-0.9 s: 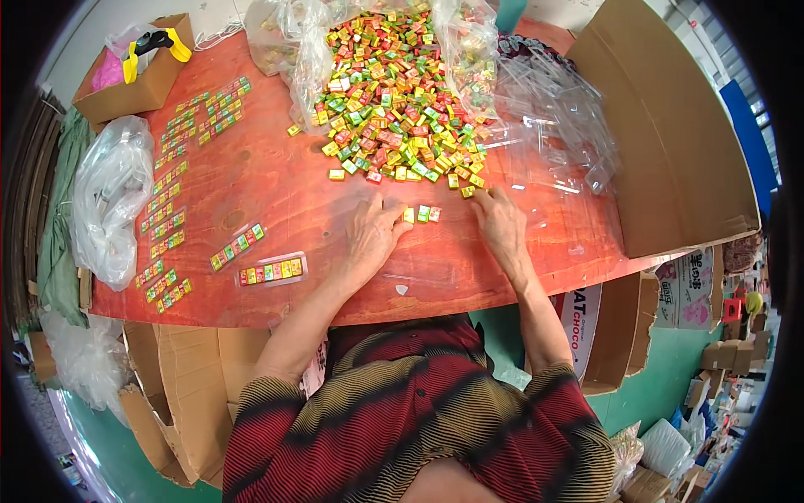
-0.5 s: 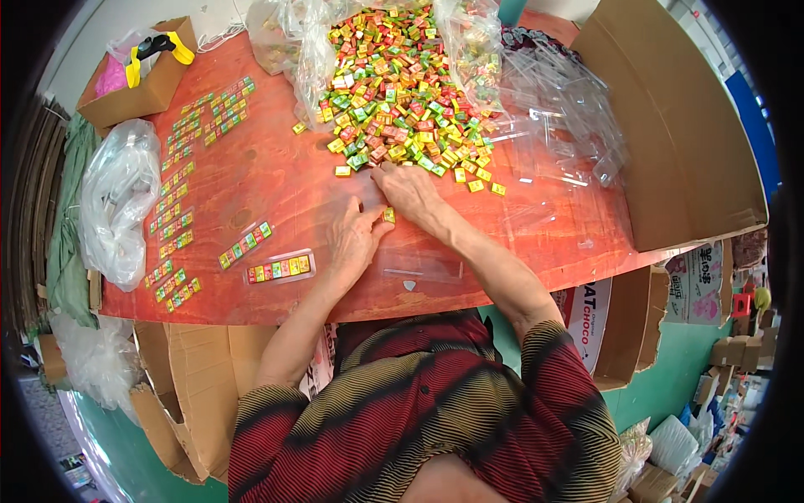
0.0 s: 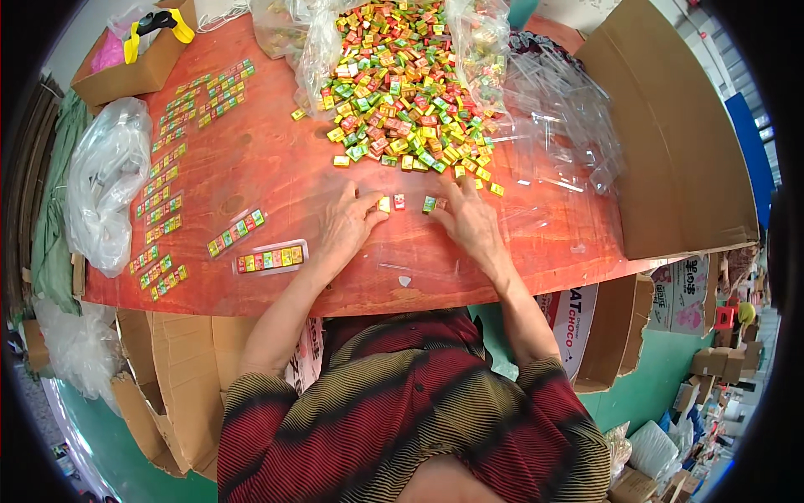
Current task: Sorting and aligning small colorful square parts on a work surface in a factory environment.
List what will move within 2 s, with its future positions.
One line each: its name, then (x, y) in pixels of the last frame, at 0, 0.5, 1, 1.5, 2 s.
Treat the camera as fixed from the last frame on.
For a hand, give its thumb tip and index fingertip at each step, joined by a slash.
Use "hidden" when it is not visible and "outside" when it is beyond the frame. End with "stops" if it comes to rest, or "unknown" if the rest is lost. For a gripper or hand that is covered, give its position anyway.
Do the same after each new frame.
yellow square piece: (384, 204) (398, 201) (389, 200) (414, 227) (416, 259)
green square piece: (428, 204) (418, 202) (409, 201) (422, 232) (435, 264)
red and white square piece: (400, 201) (408, 202) (399, 200) (425, 229) (427, 262)
left hand: (386, 218)/(381, 198) (392, 215)/(395, 189) (376, 210)/(390, 192) (401, 239)/(402, 223) (412, 293)/(401, 252)
right hand: (435, 213)/(441, 182) (419, 218)/(411, 192) (425, 217)/(414, 196) (434, 243)/(429, 220) (423, 314)/(441, 266)

